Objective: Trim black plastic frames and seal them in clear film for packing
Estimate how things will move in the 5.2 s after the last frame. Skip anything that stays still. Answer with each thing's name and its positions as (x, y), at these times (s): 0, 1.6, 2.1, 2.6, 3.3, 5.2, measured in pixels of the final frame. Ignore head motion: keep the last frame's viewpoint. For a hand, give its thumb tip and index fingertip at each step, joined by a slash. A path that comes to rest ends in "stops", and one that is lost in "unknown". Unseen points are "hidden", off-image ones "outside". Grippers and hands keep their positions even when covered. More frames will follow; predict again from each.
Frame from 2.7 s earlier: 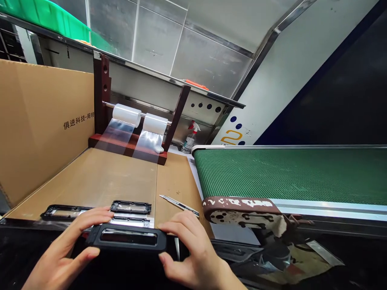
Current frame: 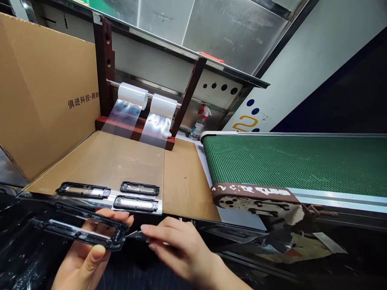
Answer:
black plastic frame: (82, 227) (97, 206) (103, 208) (106, 212) (117, 221) (47, 216)
white craft knife: (151, 236) (167, 213) (166, 217) (160, 229) (171, 224) (190, 198)
left hand: (102, 234)/(108, 212) (102, 215)/(115, 202) (107, 219)/(118, 204) (107, 223)/(120, 206) (113, 236)/(130, 213) (43, 225)/(42, 220)
right hand: (154, 244)/(141, 229) (162, 226)/(154, 226) (152, 236)/(157, 235) (152, 241)/(143, 238) (149, 239)/(136, 230) unknown

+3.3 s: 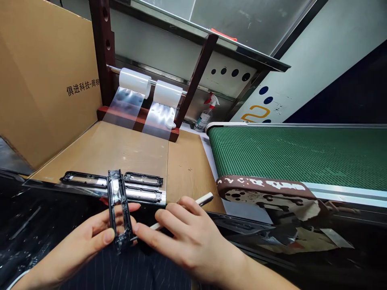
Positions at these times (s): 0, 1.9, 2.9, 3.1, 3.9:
black plastic frame: (120, 211) (55, 203) hidden hidden hidden
white craft knife: (175, 216) (190, 189) stops
left hand: (115, 226)/(133, 203) (52, 212)/(51, 206) (56, 208)/(60, 198) (56, 209)/(62, 200) (55, 212)/(57, 203)

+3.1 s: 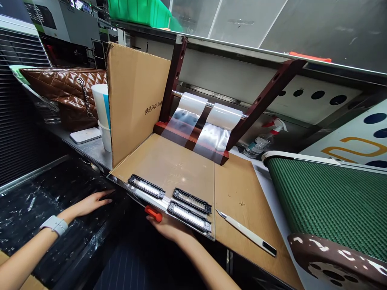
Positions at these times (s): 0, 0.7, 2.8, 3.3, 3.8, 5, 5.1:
black plastic frame: hidden hidden (178, 277) (169, 211) (164, 177) (154, 172) (154, 172)
red air blow gun: (154, 213) hidden (171, 221) stops

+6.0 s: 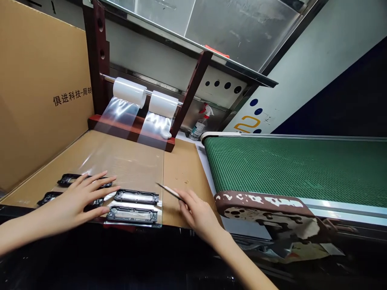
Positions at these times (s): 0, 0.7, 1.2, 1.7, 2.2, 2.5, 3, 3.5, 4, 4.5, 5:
white craft knife: (177, 195) hidden hidden (170, 207) (174, 207) (100, 190) (71, 187) (93, 186) (125, 191) (181, 193) (185, 204)
right hand: (183, 202)/(176, 194) (142, 204)/(136, 200) (155, 205)/(148, 202) (175, 209)/(168, 206) (181, 212)/(172, 202) (116, 198)/(107, 190) (88, 188)/(79, 183) (108, 190)/(100, 186) (138, 187)/(128, 187) (189, 202)/(182, 190) (150, 226)/(154, 207)

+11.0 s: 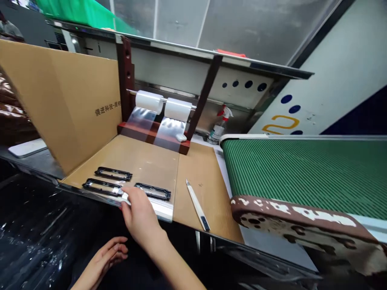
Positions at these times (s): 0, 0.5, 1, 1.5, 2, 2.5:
black plastic frame: (104, 188) (102, 193) (100, 228) (99, 234) (105, 238) (102, 247)
left hand: (120, 242)/(127, 241) (96, 207)/(104, 203) (77, 217)/(90, 209) (90, 229)/(103, 220) (95, 237)/(106, 226) (85, 243)/(96, 232)
right hand: (123, 203)/(117, 191) (120, 202)/(118, 194) (123, 248)/(120, 236) (117, 260)/(115, 242) (115, 256)/(117, 241) (108, 267)/(113, 252)

